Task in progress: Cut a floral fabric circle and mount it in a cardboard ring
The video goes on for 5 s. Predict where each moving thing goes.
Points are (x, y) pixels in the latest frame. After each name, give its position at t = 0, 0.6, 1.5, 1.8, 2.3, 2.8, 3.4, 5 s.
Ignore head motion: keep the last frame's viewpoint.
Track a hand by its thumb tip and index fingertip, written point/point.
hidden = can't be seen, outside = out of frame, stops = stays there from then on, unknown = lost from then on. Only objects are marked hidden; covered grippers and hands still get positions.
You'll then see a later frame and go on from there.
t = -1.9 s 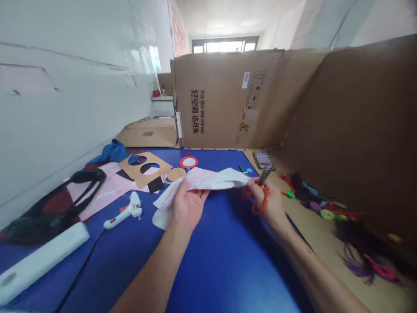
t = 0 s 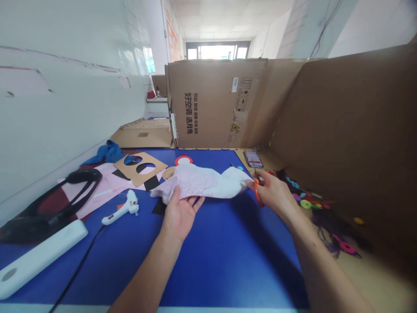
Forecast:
white fabric with pink flower print: (201, 183) (201, 198) (199, 199) (200, 199) (200, 201) (202, 202) (203, 203) (197, 211)
red-handled scissors: (257, 186) (266, 228) (274, 240) (274, 240) (274, 240) (275, 235) (290, 234) (336, 252)
left hand: (179, 185)/(185, 178) (187, 215)/(188, 210) (160, 216)/(162, 209) (149, 215)/(150, 210) (147, 225)/(145, 213) (142, 245)/(132, 227) (225, 252)/(226, 231) (207, 272)/(211, 250)
right hand: (250, 183)/(253, 184) (269, 223)/(266, 217) (253, 200)/(252, 193) (261, 195)/(262, 188) (280, 204)/(273, 194) (280, 234)/(268, 219) (293, 237)/(287, 222) unknown

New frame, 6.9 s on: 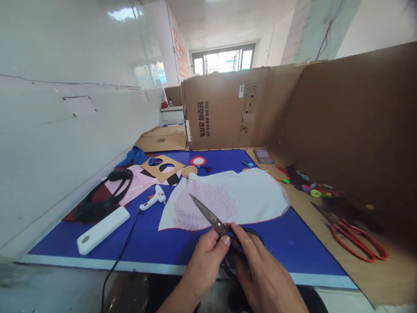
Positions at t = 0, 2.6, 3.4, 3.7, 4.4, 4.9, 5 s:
large black-handled scissors: (227, 235) hidden (271, 205) (273, 199) (262, 165) (261, 158) (254, 155)
left hand: (233, 233)/(239, 231) (225, 242)/(228, 246) (244, 232)/(250, 231) (246, 231)/(255, 229) (212, 179)/(209, 177) (204, 170)/(206, 173) (202, 171)/(204, 174)

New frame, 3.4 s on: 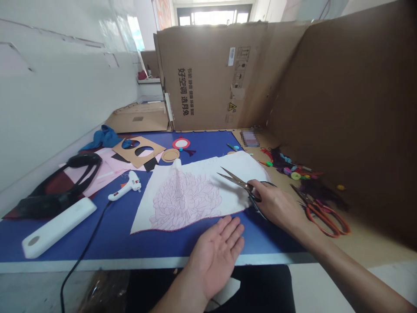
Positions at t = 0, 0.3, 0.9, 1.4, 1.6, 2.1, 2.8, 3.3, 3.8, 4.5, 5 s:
white fabric with pink flower print: (201, 190) (201, 190) (209, 188) (201, 181) (199, 180) (201, 176) (193, 170) (194, 169) stops
large black-handled scissors: (251, 190) (254, 184) (245, 149) (245, 141) (239, 138) (236, 137) (234, 157) (249, 208) (239, 219) (223, 216) (221, 214)
left hand: (222, 221)/(229, 217) (225, 219)/(234, 215) (193, 164)/(190, 162) (185, 155)/(187, 158) (182, 155)/(185, 159) (184, 155)/(186, 158) (207, 195)/(205, 195) (204, 188)/(205, 195) (204, 188)/(205, 194) stops
right hand: (260, 196)/(250, 187) (260, 194)/(248, 184) (248, 153)/(246, 146) (247, 143)/(244, 136) (239, 143)/(237, 137) (237, 139)/(235, 133) (228, 147)/(226, 155) (243, 193)/(234, 209) (236, 207)/(229, 227) (220, 197)/(210, 212) (223, 197)/(209, 213)

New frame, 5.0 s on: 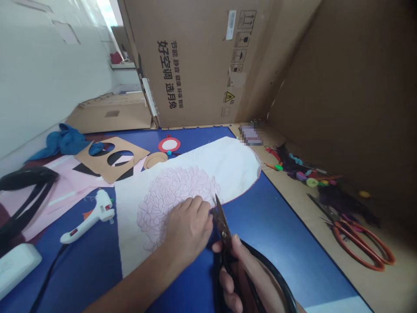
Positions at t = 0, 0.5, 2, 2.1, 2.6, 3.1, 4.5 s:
white fabric with pink flower print: (189, 184) (189, 184) (189, 182) (189, 182) (192, 186) (189, 184) (185, 171)
large black-handled scissors: (231, 255) (232, 254) (229, 248) (229, 248) (230, 247) (227, 232) (229, 211)
left hand: (206, 213)/(207, 218) (204, 212)/(205, 219) (206, 212)/(212, 214) (207, 212)/(212, 214) (201, 184)/(202, 171) (212, 161)/(212, 153) (204, 191)/(206, 198)
right hand: (232, 232)/(212, 247) (236, 235)/(212, 250) (231, 229)/(207, 242) (230, 228)/(208, 242) (233, 227)/(210, 243) (226, 212)/(210, 227) (226, 193)/(214, 206)

